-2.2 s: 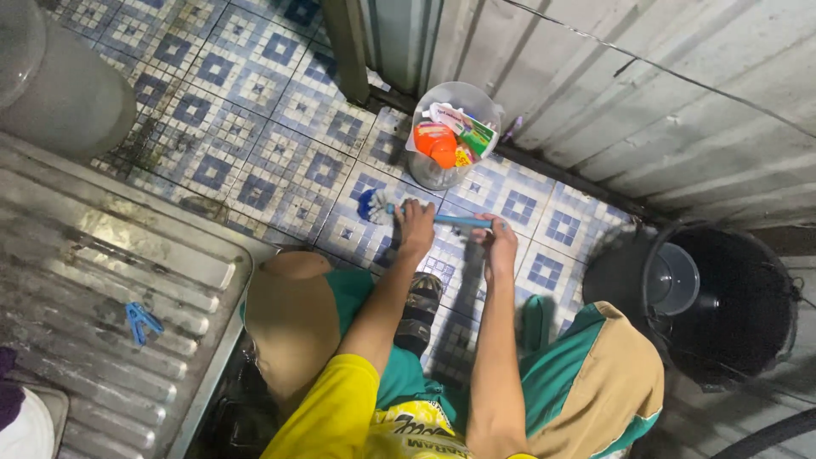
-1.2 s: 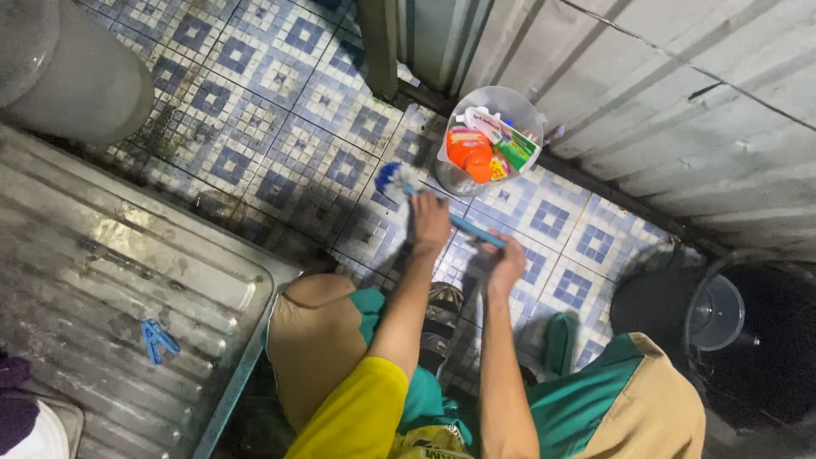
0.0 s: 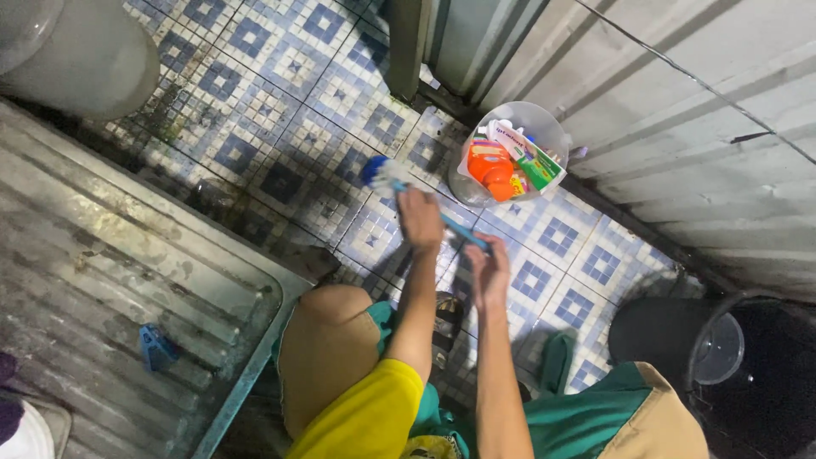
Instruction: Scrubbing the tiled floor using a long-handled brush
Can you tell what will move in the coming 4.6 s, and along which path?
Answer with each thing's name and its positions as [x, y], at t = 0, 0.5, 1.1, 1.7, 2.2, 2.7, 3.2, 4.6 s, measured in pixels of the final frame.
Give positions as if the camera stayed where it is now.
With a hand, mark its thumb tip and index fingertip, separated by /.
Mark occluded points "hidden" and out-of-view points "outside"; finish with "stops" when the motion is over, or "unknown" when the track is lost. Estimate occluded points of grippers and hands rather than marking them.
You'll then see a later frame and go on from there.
blue long-handled scrub brush: [426, 207] [430, 218] [404, 210] [450, 218] [456, 228] [473, 243] [478, 252] [495, 277]
left hand: [436, 203]/[429, 197] [435, 221]/[429, 218] [413, 205]/[409, 198] [460, 225]/[455, 207] [470, 234]/[469, 219] [478, 243]/[478, 246] [480, 249]/[477, 250] [490, 274]/[495, 265]
right hand: [495, 238]/[486, 239] [501, 243]/[495, 243] [472, 245]/[462, 240] [526, 248]/[512, 243] [532, 249]/[520, 245] [555, 268]/[544, 261] [554, 276]/[558, 272] [596, 319]/[582, 340]

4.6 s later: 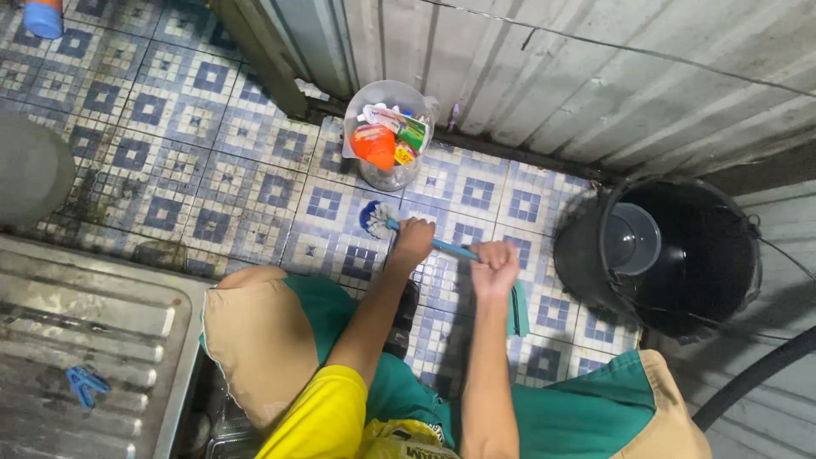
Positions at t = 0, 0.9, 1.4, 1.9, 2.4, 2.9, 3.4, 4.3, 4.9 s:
blue long-handled scrub brush: [425, 238] [434, 242] [436, 241] [441, 244] [450, 245] [473, 249] [487, 253] [492, 252] [493, 242]
left hand: [428, 241]/[431, 232] [430, 240]/[433, 239] [438, 244]/[441, 241] [443, 246]/[446, 241] [451, 246]/[453, 243] [473, 251]/[475, 252] [489, 257]/[494, 261] [496, 262]/[500, 260] [496, 243]/[495, 244]
right hand: [511, 239]/[506, 262] [509, 244]/[505, 264] [526, 249]/[515, 270] [528, 260]/[517, 278] [534, 263]/[525, 281] [559, 269]/[550, 287] [582, 279]/[570, 286] [570, 284]/[560, 284] [554, 266]/[546, 266]

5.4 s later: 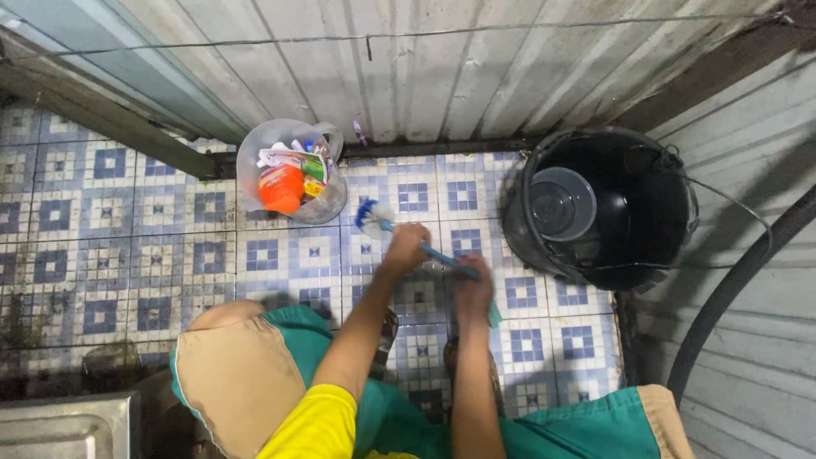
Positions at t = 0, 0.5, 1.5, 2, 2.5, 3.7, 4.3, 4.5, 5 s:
blue long-handled scrub brush: [418, 246] [420, 251] [428, 257] [433, 256] [447, 260] [458, 262] [463, 256] [496, 278] [496, 281]
left hand: [429, 245]/[427, 249] [426, 252]/[429, 249] [437, 263]/[441, 261] [445, 259]/[449, 257] [459, 266]/[466, 261] [461, 268]/[472, 260] [469, 264]/[479, 260] [506, 291]/[513, 288] [505, 295]/[513, 293]
right hand: [475, 260]/[473, 257] [477, 267]/[469, 259] [509, 275]/[502, 286] [511, 272]/[505, 280] [528, 276]/[521, 289] [521, 281]/[516, 285] [526, 282]/[525, 287] [582, 301]/[576, 304] [580, 306]/[572, 303]

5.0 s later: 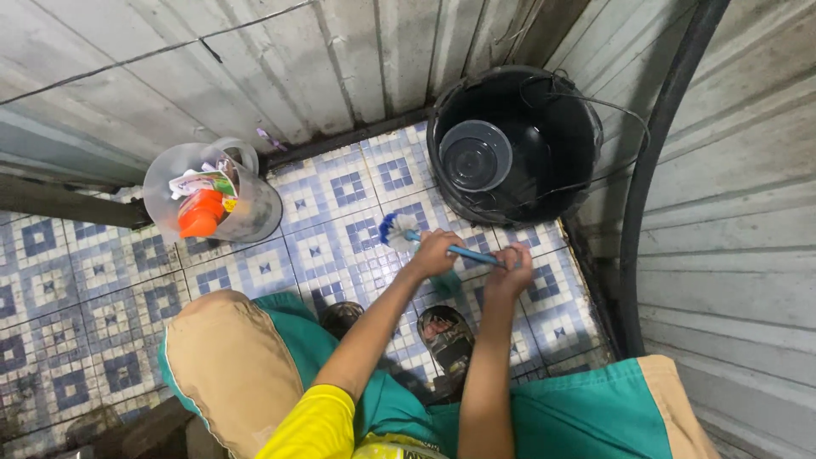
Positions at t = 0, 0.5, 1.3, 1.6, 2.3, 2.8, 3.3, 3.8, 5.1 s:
blue long-handled scrub brush: [442, 246] [439, 244] [418, 236] [403, 235] [385, 237] [384, 238] [395, 247] [407, 249] [400, 249]
left hand: [456, 257]/[463, 253] [452, 254]/[460, 249] [422, 243]/[435, 232] [414, 238]/[421, 237] [411, 242]/[415, 235] [419, 232]/[418, 233] [433, 244]/[424, 239] [455, 247]/[447, 236] [436, 244]/[431, 239]
right hand: [523, 247]/[515, 246] [509, 244]/[508, 245] [487, 238]/[481, 248] [462, 231]/[457, 241] [446, 232]/[444, 245] [463, 232]/[454, 248] [490, 231]/[477, 241] [503, 239]/[491, 248] [484, 242]/[478, 259]

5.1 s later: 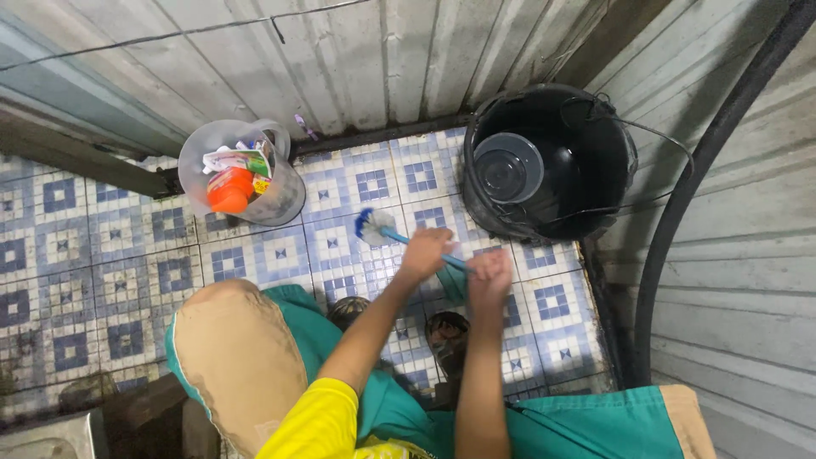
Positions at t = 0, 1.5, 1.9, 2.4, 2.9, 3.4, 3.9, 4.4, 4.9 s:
blue long-handled scrub brush: [420, 247] [436, 242] [417, 236] [418, 240] [425, 239] [418, 239] [405, 236] [402, 230] [410, 228]
left hand: [455, 247]/[451, 241] [465, 244]/[465, 236] [439, 236]/[439, 233] [434, 245]/[438, 239] [441, 248]/[448, 236] [438, 245]/[442, 238] [423, 240]/[427, 235] [424, 239]/[427, 230] [429, 240]/[432, 229]
right hand: [504, 251]/[498, 266] [523, 254]/[510, 265] [478, 246]/[473, 255] [488, 249]/[480, 255] [497, 247]/[490, 260] [488, 242]/[483, 248] [476, 236]/[469, 240] [479, 230]/[467, 240] [487, 226]/[473, 233]

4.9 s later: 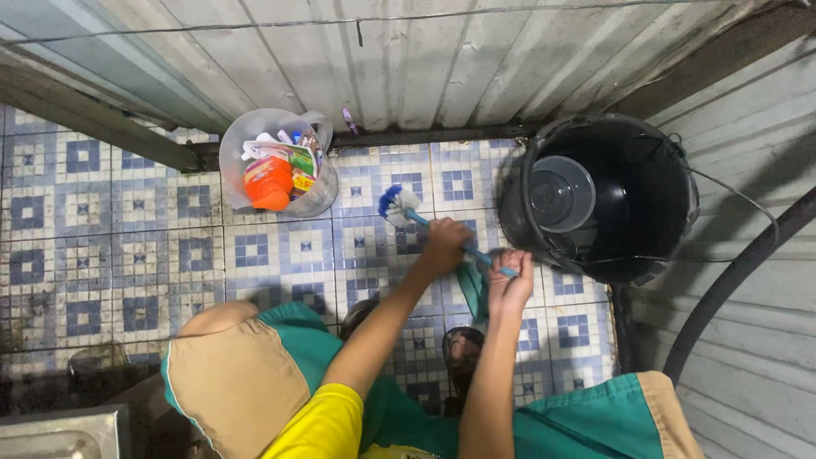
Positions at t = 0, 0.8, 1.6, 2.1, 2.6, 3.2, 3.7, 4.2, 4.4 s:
blue long-handled scrub brush: [446, 237] [404, 222] [444, 253] [447, 257] [440, 254] [440, 251] [450, 251] [451, 256] [474, 266]
left hand: [461, 250]/[467, 240] [421, 231]/[429, 219] [468, 261]/[464, 256] [472, 267]/[470, 260] [468, 257]/[460, 257] [468, 257]/[460, 253] [481, 257]/[471, 256] [487, 259]/[475, 252] [514, 271]/[503, 269]
right hand: [531, 250]/[516, 256] [473, 239]/[470, 238] [538, 265]/[518, 280] [538, 266]/[524, 287] [523, 262]/[513, 281] [525, 271]/[516, 292] [538, 270]/[527, 289] [545, 273]/[531, 292] [580, 287]/[561, 305]

